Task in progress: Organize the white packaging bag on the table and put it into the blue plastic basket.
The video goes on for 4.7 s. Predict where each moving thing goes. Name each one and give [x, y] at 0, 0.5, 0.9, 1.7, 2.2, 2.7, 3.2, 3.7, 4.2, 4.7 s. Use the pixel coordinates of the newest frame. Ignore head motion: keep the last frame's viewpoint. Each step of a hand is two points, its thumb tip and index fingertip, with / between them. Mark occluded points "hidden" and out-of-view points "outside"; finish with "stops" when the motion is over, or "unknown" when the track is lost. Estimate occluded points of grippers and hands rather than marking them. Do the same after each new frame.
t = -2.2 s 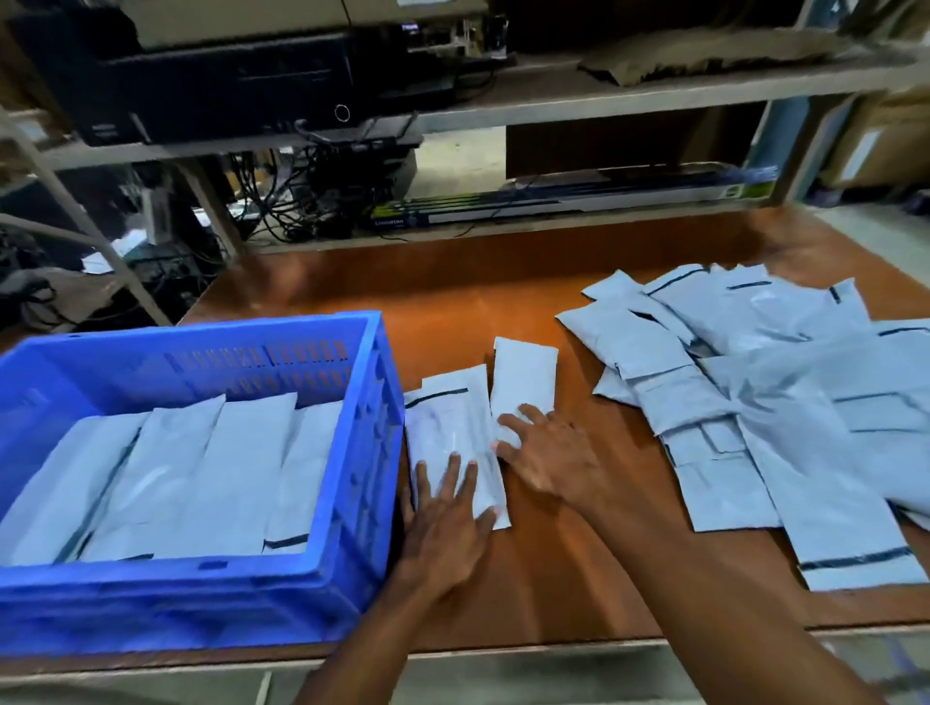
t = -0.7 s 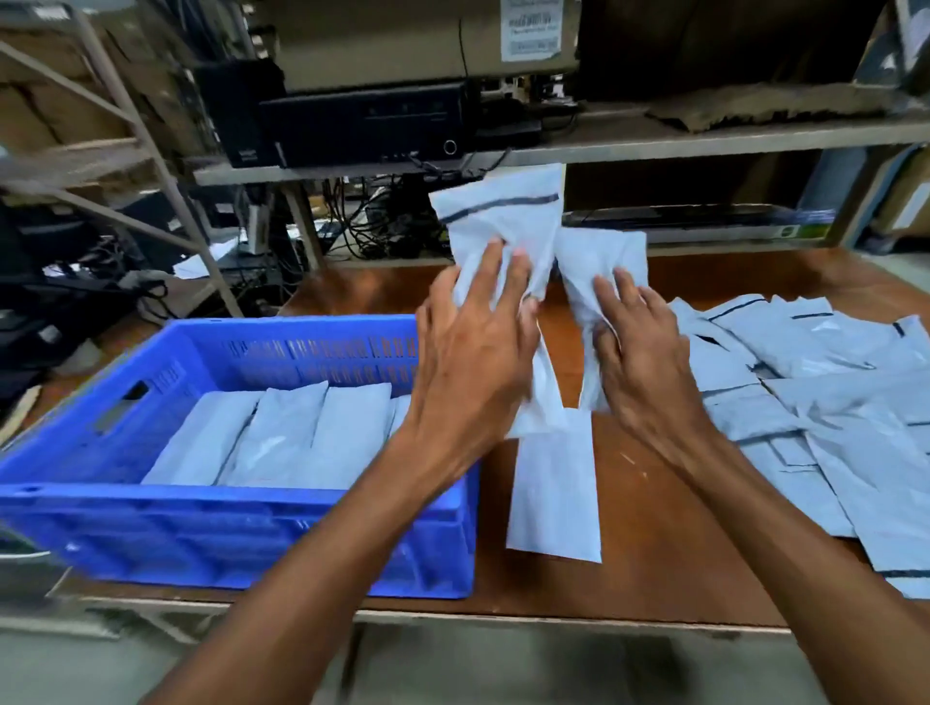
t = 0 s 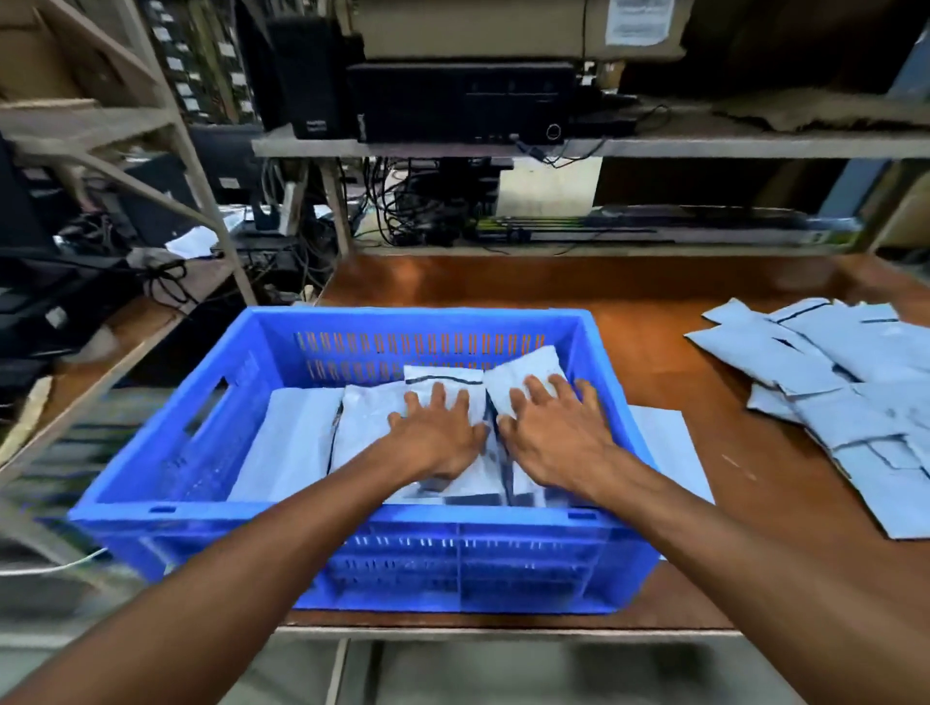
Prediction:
plain white bag: [530, 414] [539, 434] [549, 450] stops
plain white bag: [668, 454] [668, 454] [668, 454] [656, 480] [664, 530] [651, 523] [691, 493] [361, 331] [293, 448] [286, 447]
plain white bag: [763, 356] [763, 356] [763, 356] [744, 365] [770, 495] [762, 501] [761, 481] [523, 334] [376, 444] [369, 450]
left hand: [481, 422]/[460, 392] [490, 447]/[470, 396] [826, 443]/[781, 399] [708, 483]/[672, 456] [717, 503]/[668, 464] [691, 500]/[671, 476] [747, 467]/[724, 439] [409, 293]/[394, 271] [315, 398]/[314, 373] [334, 405]/[328, 358]
right hand: [504, 418]/[518, 397] [501, 455]/[513, 425] [821, 397]/[804, 389] [787, 407]/[768, 397] [792, 484]/[783, 469] [754, 493]/[740, 453] [787, 474]/[755, 447] [539, 317]/[520, 296] [349, 415]/[360, 396] [352, 427]/[361, 385]

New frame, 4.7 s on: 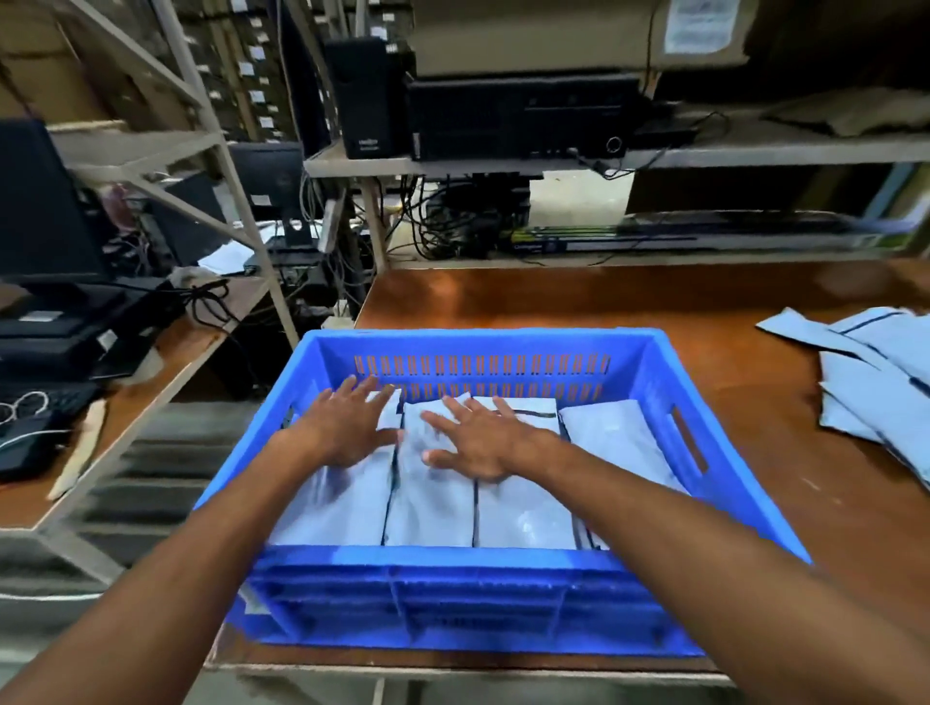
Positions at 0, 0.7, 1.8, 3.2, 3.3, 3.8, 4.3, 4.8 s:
plain white bag: [346, 472] hidden [331, 449] stops
small white bag: [879, 400] [879, 400] [804, 538] [513, 380] [511, 408] [516, 468] [518, 460] [518, 460]
white bag with black stripe: hidden outside outside [673, 385] [636, 415] [617, 464] [623, 473] [623, 473]
left hand: [402, 431]/[390, 382] outside [894, 583]/[837, 539] [550, 371]/[538, 367] [546, 410]/[524, 412] [569, 493]/[543, 428] [699, 357]/[662, 320] outside/[911, 435]
right hand: [425, 456]/[427, 410] outside outside/[900, 518] [635, 328]/[616, 322] [593, 368]/[590, 370] [576, 506]/[577, 436] [754, 343]/[731, 334] outside

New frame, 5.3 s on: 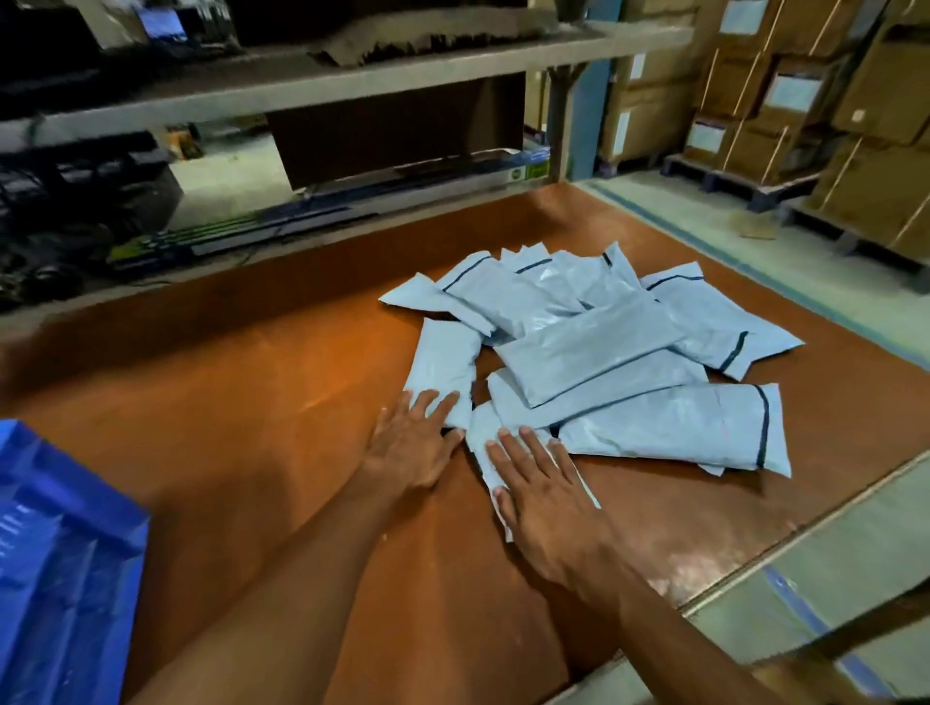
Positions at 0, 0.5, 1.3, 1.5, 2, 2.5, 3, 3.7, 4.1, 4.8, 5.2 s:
small white bag: [442, 371] [323, 514] [285, 560] [210, 489] outside outside outside stops
small white bag: [523, 468] [471, 524] [401, 568] [322, 511] outside outside outside stops
plain white bag: [589, 346] [589, 346] [589, 346] [589, 346] hidden hidden hidden [580, 356] [568, 346] [320, 566] [293, 608]
plain white bag: [596, 392] [596, 392] [596, 392] [596, 392] hidden hidden hidden [611, 397] [593, 407] [428, 530] [425, 564]
left hand: [463, 427]/[456, 387] [349, 595]/[344, 547] [312, 571]/[290, 513] [224, 504]/[206, 438] outside outside outside [545, 445]/[530, 388] [560, 410]/[561, 372] [327, 601]/[286, 544] [309, 625]/[264, 565]
right hand: [501, 484]/[494, 440] [431, 552]/[437, 548] [364, 575]/[377, 558] [257, 510]/[291, 461] outside outside outside [618, 428]/[630, 384] [592, 428]/[599, 380] [408, 510]/[415, 476] [407, 558]/[380, 513]

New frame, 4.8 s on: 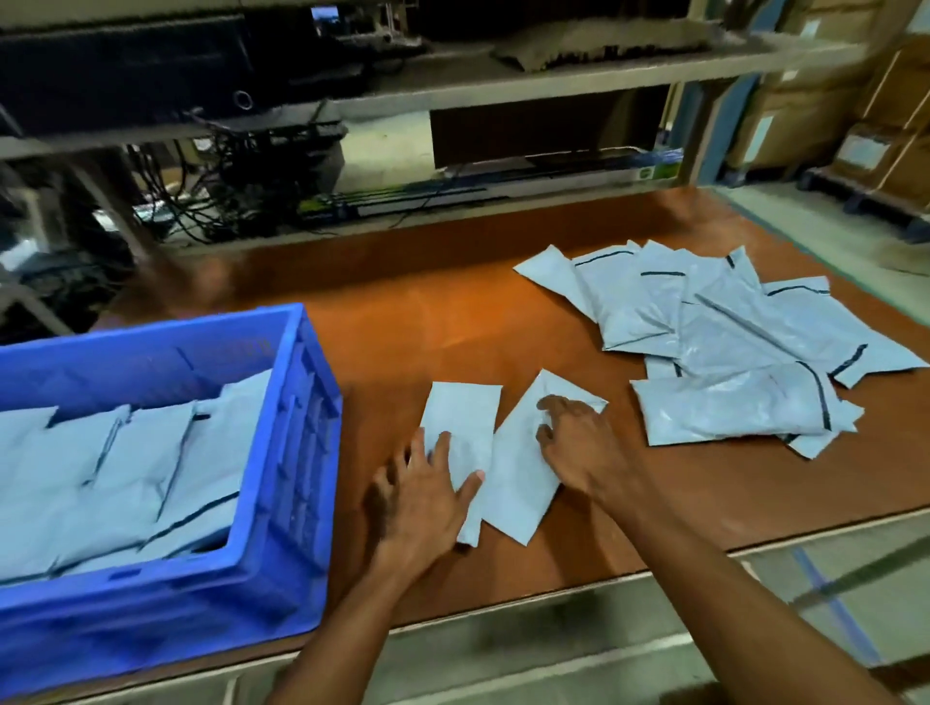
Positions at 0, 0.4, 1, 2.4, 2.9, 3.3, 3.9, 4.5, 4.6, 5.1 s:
plain white bag: [455, 458] [430, 485] [432, 479] [142, 475] stops
plain white bag: [535, 455] [531, 479] [527, 473] [223, 456] stops
white bag with black stripe: [734, 404] [734, 404] [734, 404] [734, 404] [702, 407] [649, 430] [455, 463] [451, 465] [445, 461] outside
white bag with black stripe: [734, 342] [734, 342] [734, 342] [734, 342] [734, 342] [767, 392] [581, 462] [558, 458] [555, 465] [138, 334]
left hand: [479, 467]/[447, 427] [459, 484]/[428, 440] [444, 489]/[441, 476] [188, 386]/[176, 342] [663, 429]/[655, 385] [665, 447]/[677, 387] [487, 469]/[457, 432] [481, 458]/[467, 421] [469, 449]/[460, 413] outside
right hand: [537, 424]/[540, 404] [532, 458]/[513, 423] [497, 453]/[499, 422] [197, 362]/[222, 347] [704, 401]/[722, 380] [720, 429]/[707, 390] [566, 473]/[570, 444] [525, 448]/[519, 417] [522, 440]/[519, 423] [88, 294]/[114, 269]

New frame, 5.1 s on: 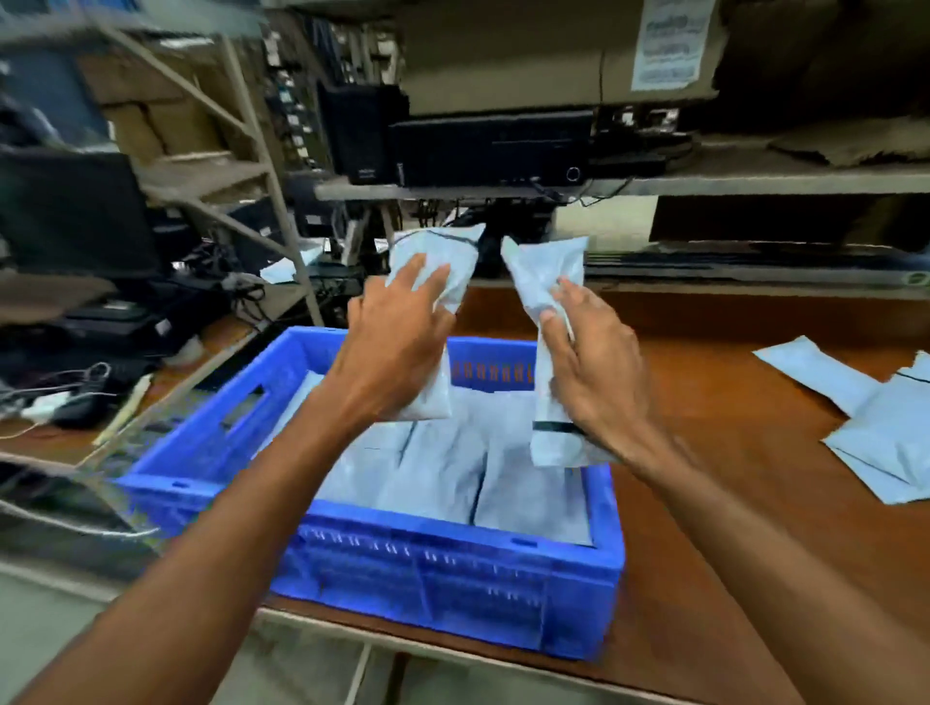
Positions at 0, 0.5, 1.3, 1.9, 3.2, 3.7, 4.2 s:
white bag with black stripe: [424, 320] [296, 422] [309, 420] stops
white bag with black stripe: [557, 349] [388, 441] [378, 449] stops
white bag with black stripe: [889, 429] [889, 429] [889, 429] [904, 424] [718, 532] [721, 412] [429, 413]
white bag with black stripe: outside outside outside outside [869, 603] [837, 486] [510, 405]
left hand: [442, 306]/[445, 268] [331, 412]/[333, 376] [502, 363]/[502, 331] [922, 472]/[912, 440] [809, 570]/[763, 501] [816, 449]/[783, 370] [460, 426]/[443, 375]
right hand: [552, 312]/[548, 295] [358, 425]/[387, 409] [562, 345]/[551, 346] outside [832, 583]/[832, 531] [831, 455]/[813, 412] [487, 393]/[498, 370]

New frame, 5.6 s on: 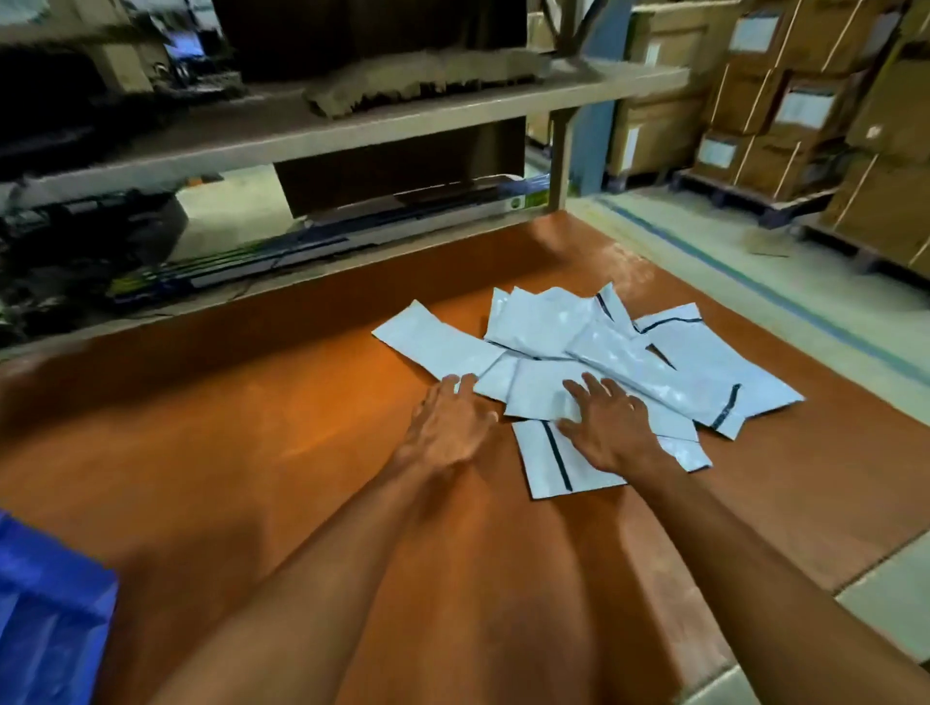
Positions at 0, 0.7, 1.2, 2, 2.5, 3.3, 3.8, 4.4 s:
plain white bag: [436, 343] [385, 451] [319, 607] outside outside outside hidden hidden
plain white bag: [589, 397] [498, 469] [444, 563] [21, 503] outside outside stops
white bag with black stripe: [661, 378] [661, 378] [661, 378] [661, 378] [661, 378] [661, 378] [600, 396] [415, 527]
white bag with black stripe: [581, 458] [581, 458] [581, 458] [581, 458] [581, 458] [581, 458] [588, 475] [531, 531]
left hand: [496, 410]/[470, 373] [405, 519]/[390, 528] [374, 650]/[349, 572] outside outside outside/[342, 627] [565, 423]/[564, 378] [433, 599]/[411, 539]
right hand: [558, 417]/[569, 380] [472, 498]/[493, 492] [383, 594]/[407, 514] outside outside [439, 549]/[436, 541] [554, 486]/[568, 445] [493, 576]/[506, 507]

